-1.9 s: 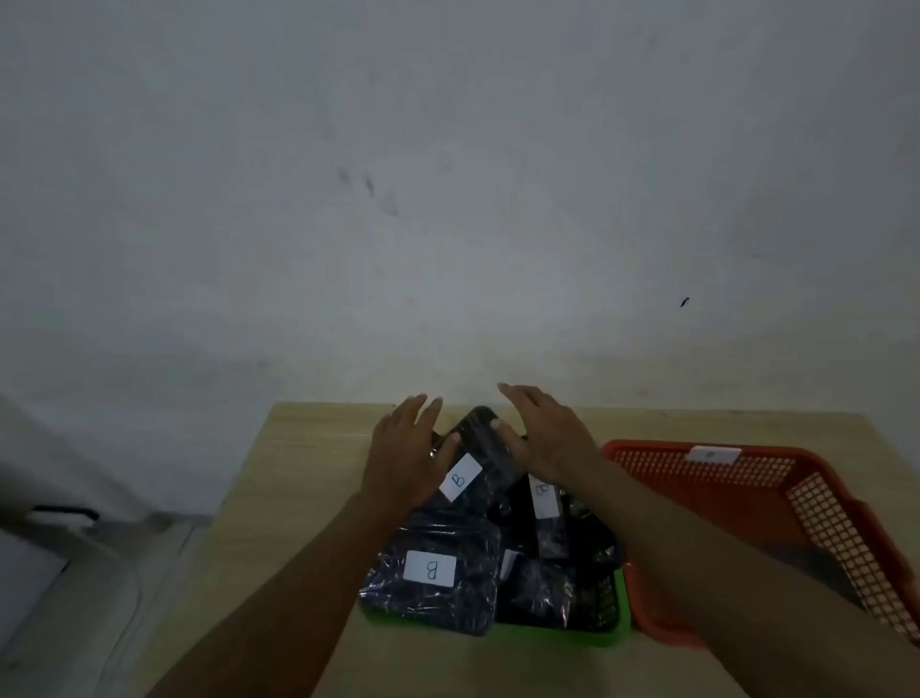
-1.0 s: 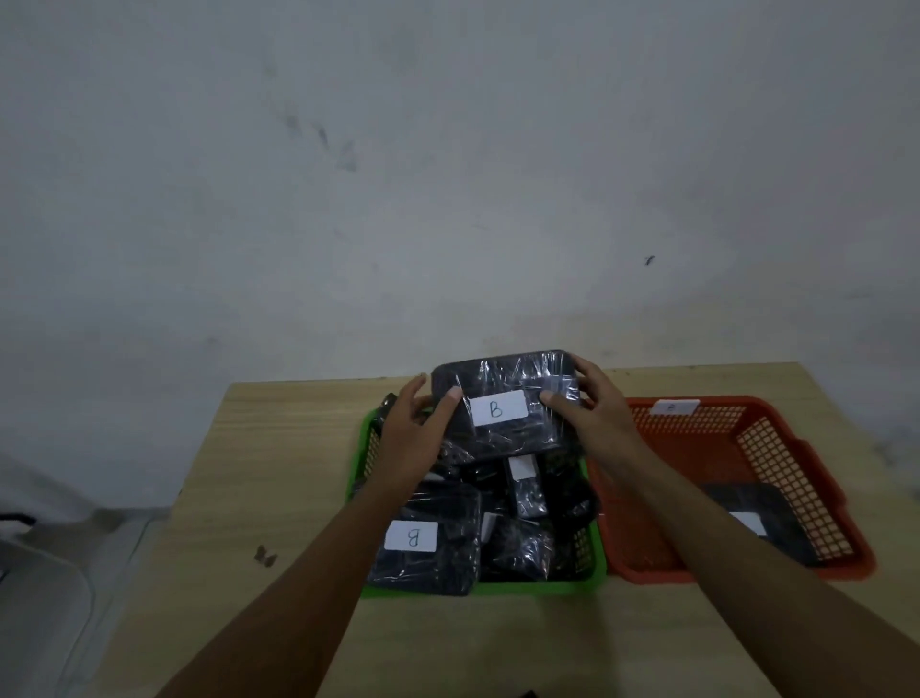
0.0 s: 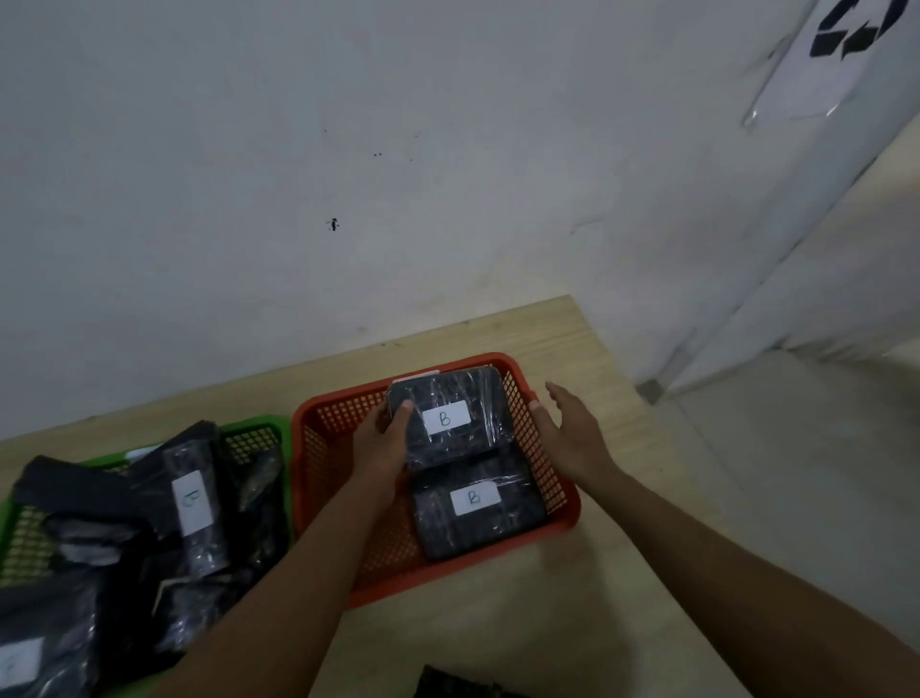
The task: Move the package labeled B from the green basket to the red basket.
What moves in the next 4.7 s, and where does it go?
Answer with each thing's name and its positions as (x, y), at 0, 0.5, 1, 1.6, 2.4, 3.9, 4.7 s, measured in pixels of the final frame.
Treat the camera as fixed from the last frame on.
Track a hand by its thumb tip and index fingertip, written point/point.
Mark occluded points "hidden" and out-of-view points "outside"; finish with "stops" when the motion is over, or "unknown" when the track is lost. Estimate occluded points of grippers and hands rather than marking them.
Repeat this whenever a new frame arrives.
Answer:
large shiny black package labeled B: (40, 645) (40, 645) (40, 645) (40, 645) (46, 648) (369, 484) (358, 491)
left hand: (408, 402)/(408, 402) (439, 417)/(412, 413) (437, 414)/(411, 404) (127, 523)/(98, 490) outside (320, 406)/(317, 377) (308, 410)/(311, 413)
right hand: (533, 400)/(546, 383) (533, 401)/(518, 418) (527, 398)/(532, 385) (236, 468)/(240, 424) (21, 643)/(43, 602) (369, 460)/(386, 429) (352, 487)/(382, 439)

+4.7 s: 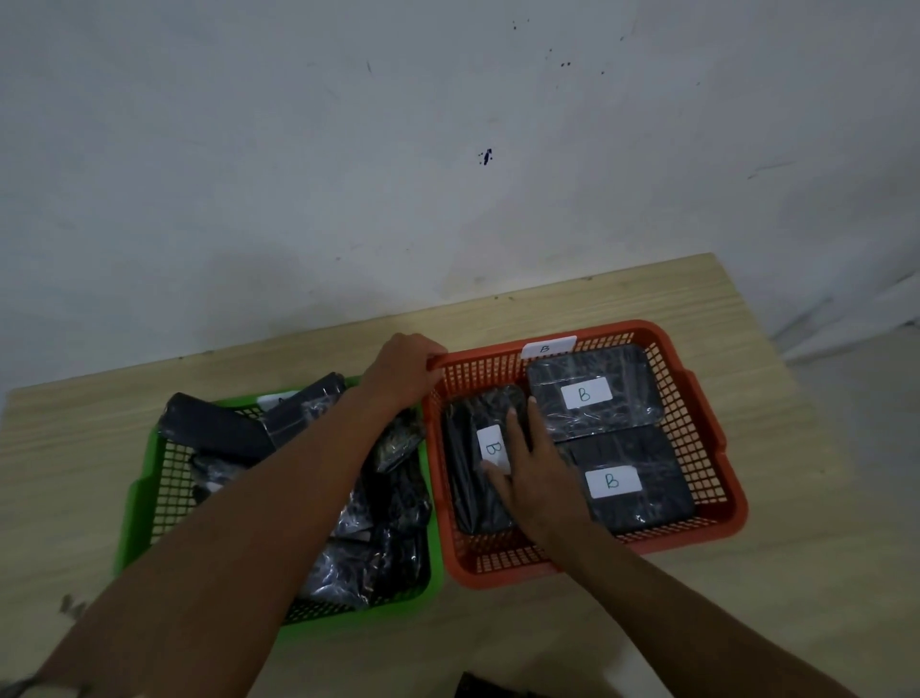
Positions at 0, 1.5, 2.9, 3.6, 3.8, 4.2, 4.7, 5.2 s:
large shiny black package labeled B: (482, 458) (501, 454) stops
slim olive package labeled B: (398, 439) (392, 437) (491, 471) (451, 456) (453, 494) stops
rounded black package labeled B: (404, 496) (404, 496) (404, 496) (404, 496) (393, 474) (390, 477) (374, 501) (535, 487)
left hand: (435, 370)/(436, 372) (390, 453)/(384, 413) (443, 394)/(435, 361) (406, 394)/(401, 362) (347, 430)/(335, 395) (336, 472)/(324, 453) (346, 481)/(353, 460) (446, 467)/(422, 428)
right hand: (484, 457)/(512, 408) (407, 419)/(409, 400) (489, 439)/(496, 428) (435, 441)/(437, 426) (384, 473)/(404, 439) (395, 497)/(389, 453) (384, 545)/(392, 487) (535, 470)/(545, 446)

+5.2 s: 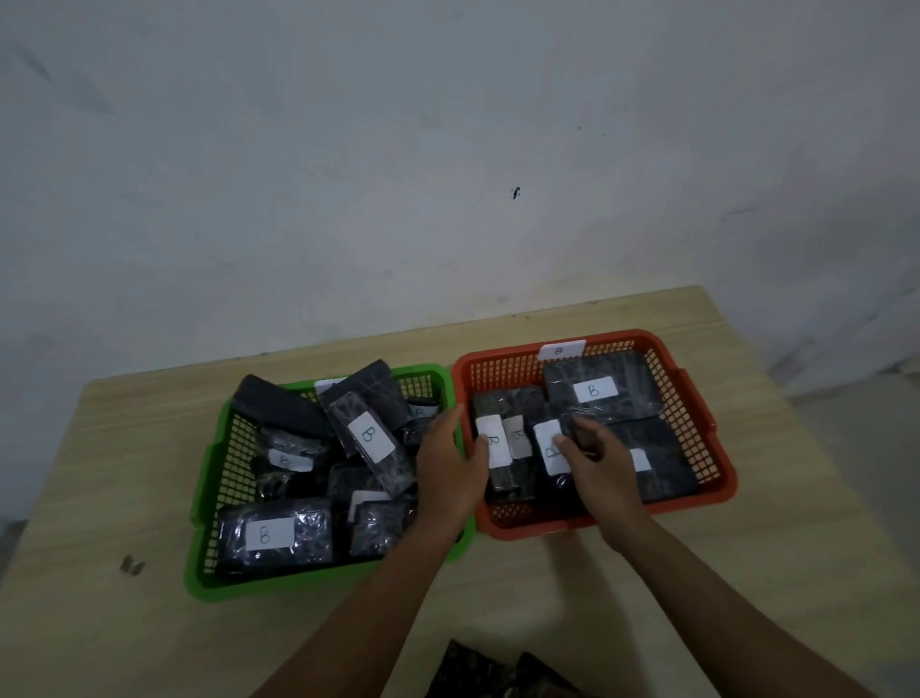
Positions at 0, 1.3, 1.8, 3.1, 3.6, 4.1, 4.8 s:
rounded black package labeled B: (555, 450) (522, 431) stops
long narrow package labeled B: (372, 439) (366, 436) (404, 423) (562, 427) stops
small black package labeled A: (379, 525) (379, 525) (379, 525) (379, 525) (379, 524) (377, 460) (501, 451)
left hand: (481, 431)/(459, 401) (345, 439)/(337, 426) (367, 427)/(358, 417) (463, 441)/(454, 422) (352, 499)/(348, 476) (341, 438)/(367, 458) (471, 430)/(468, 423)
right hand: (555, 436)/(562, 420) (378, 458)/(389, 430) (427, 424)/(424, 392) (546, 433)/(555, 415) (384, 518)/(385, 494) (391, 490)/(390, 468) (510, 443)/(517, 421)

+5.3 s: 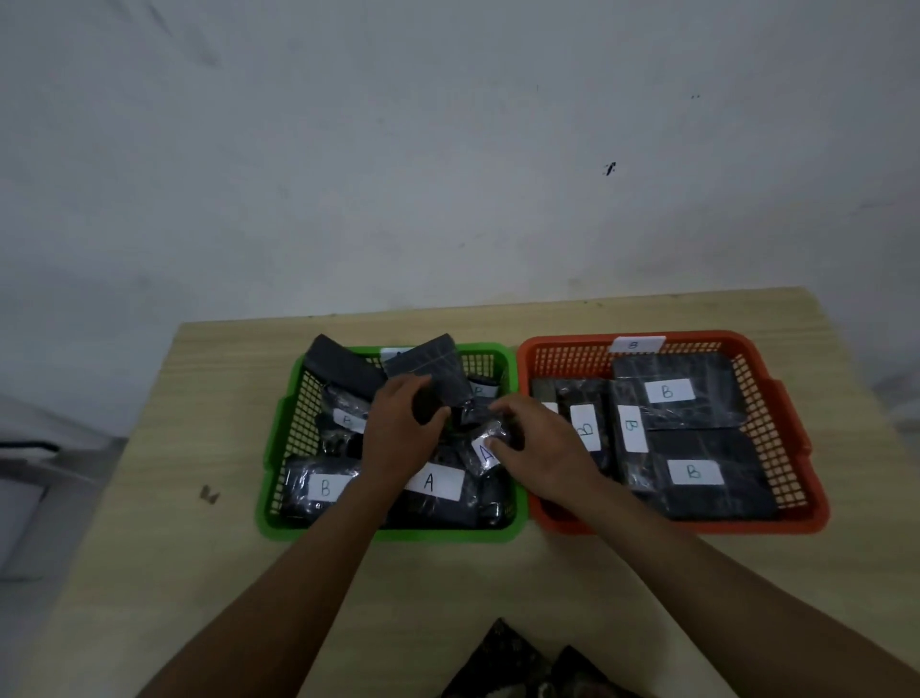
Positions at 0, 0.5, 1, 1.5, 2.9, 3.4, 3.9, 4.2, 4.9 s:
small black package labeled A: (486, 448) (481, 412) stops
square black package labeled B: (430, 368) (429, 355) (480, 341) (688, 389) (678, 386) stops
medium rectangular package labeled B: (319, 488) (319, 488) (319, 488) (319, 488) (319, 488) (373, 491) (370, 455) (382, 440) (640, 430)
left hand: (447, 408)/(427, 378) (439, 399)/(423, 349) (439, 336)/(465, 338) (615, 352)/(607, 341) (458, 392)/(452, 373) (364, 461)/(364, 445) (320, 444)/(320, 431) (327, 431)/(326, 426) (562, 411)/(542, 386)
right hand: (486, 440)/(491, 411) (491, 378)/(488, 369) (520, 336)/(512, 329) (723, 382)/(719, 356) (507, 381)/(504, 364) (378, 467)/(387, 444) (383, 447)/(378, 423) (394, 426)/(398, 400) (671, 446)/(688, 436)

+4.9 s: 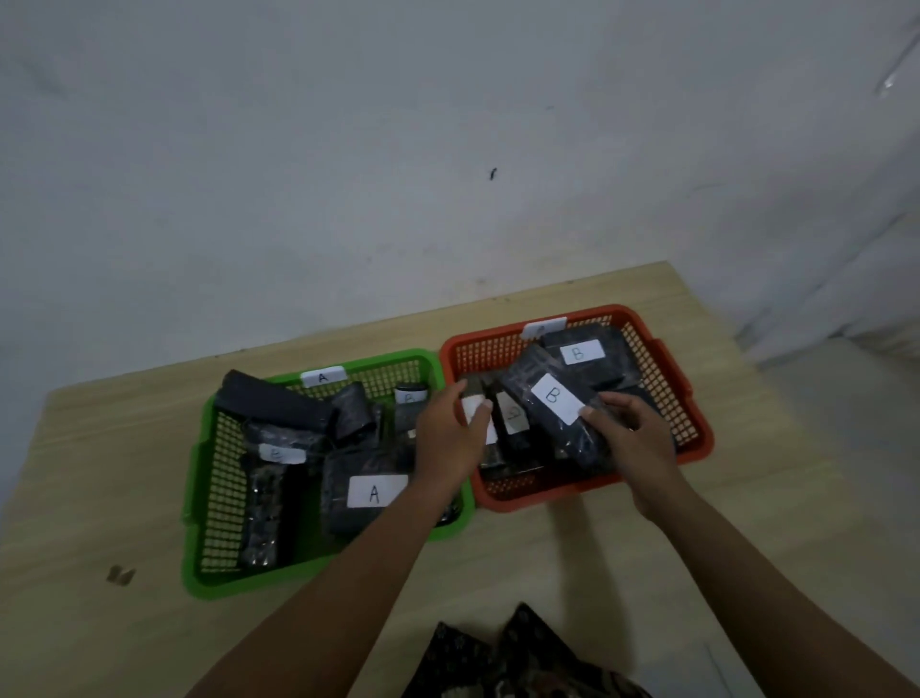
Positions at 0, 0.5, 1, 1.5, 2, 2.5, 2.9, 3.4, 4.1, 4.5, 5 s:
medium rectangular package labeled B: (558, 403) (642, 435) (625, 430) stops
oblong black package labeled A: (266, 515) (266, 515) (266, 515) (266, 515) (266, 515) (266, 515) (266, 515) (265, 521) (260, 464) (274, 483) (270, 486)
left hand: (487, 398)/(465, 379) (627, 453)/(603, 385) (614, 441)/(599, 396) (603, 449)/(613, 406) (503, 413)/(492, 379) (385, 494)/(367, 459) (358, 518)/(333, 460) (219, 508)/(197, 473) (178, 494)/(161, 478) (228, 453)/(251, 452) (202, 473)/(190, 472)
right hand: (583, 409)/(595, 397) (673, 420)/(664, 401) (698, 396)/(677, 387) (692, 403)/(674, 394) (582, 385)/(588, 357) (413, 465)/(407, 444) (385, 481)/(382, 455) (261, 490)/(265, 467) (231, 487)/(242, 440) (253, 543)/(243, 502) (270, 523)/(267, 458)

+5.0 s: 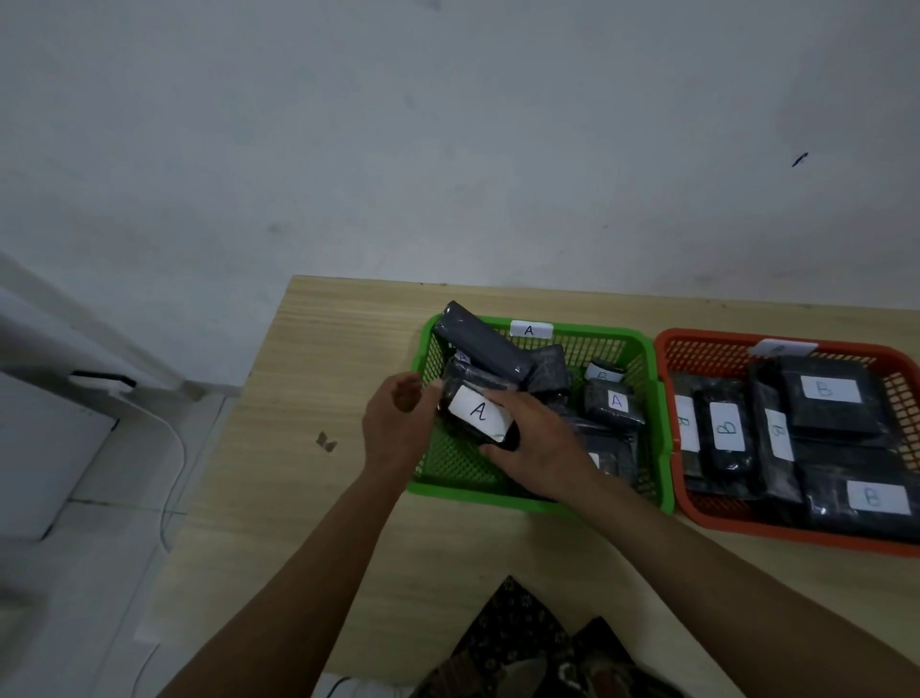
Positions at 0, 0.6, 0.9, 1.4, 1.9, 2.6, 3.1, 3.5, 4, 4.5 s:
oblong black package labeled A: (479, 414) (451, 448) (454, 453) (465, 464) stops
small shiny package labeled B: (477, 377) (477, 377) (477, 377) (471, 388) (490, 401) (708, 413) (724, 358) (713, 366) (718, 364) (729, 361)
left hand: (436, 383)/(421, 378) (415, 391)/(416, 415) (417, 390)/(420, 409) (416, 390)/(419, 384) (470, 360)/(456, 333) (679, 378)/(665, 366) (682, 386)/(677, 382) (682, 386)/(675, 368) (684, 378)/(649, 347) (524, 367)/(505, 349)
right hand: (479, 448)/(486, 389) (471, 466)/(464, 428) (462, 470)/(465, 433) (478, 393)/(484, 370) (499, 392)/(498, 370) (724, 423)/(738, 396) (734, 361)/(743, 340) (730, 365)/(722, 347) (725, 377)/(723, 338) (574, 364)/(566, 347)

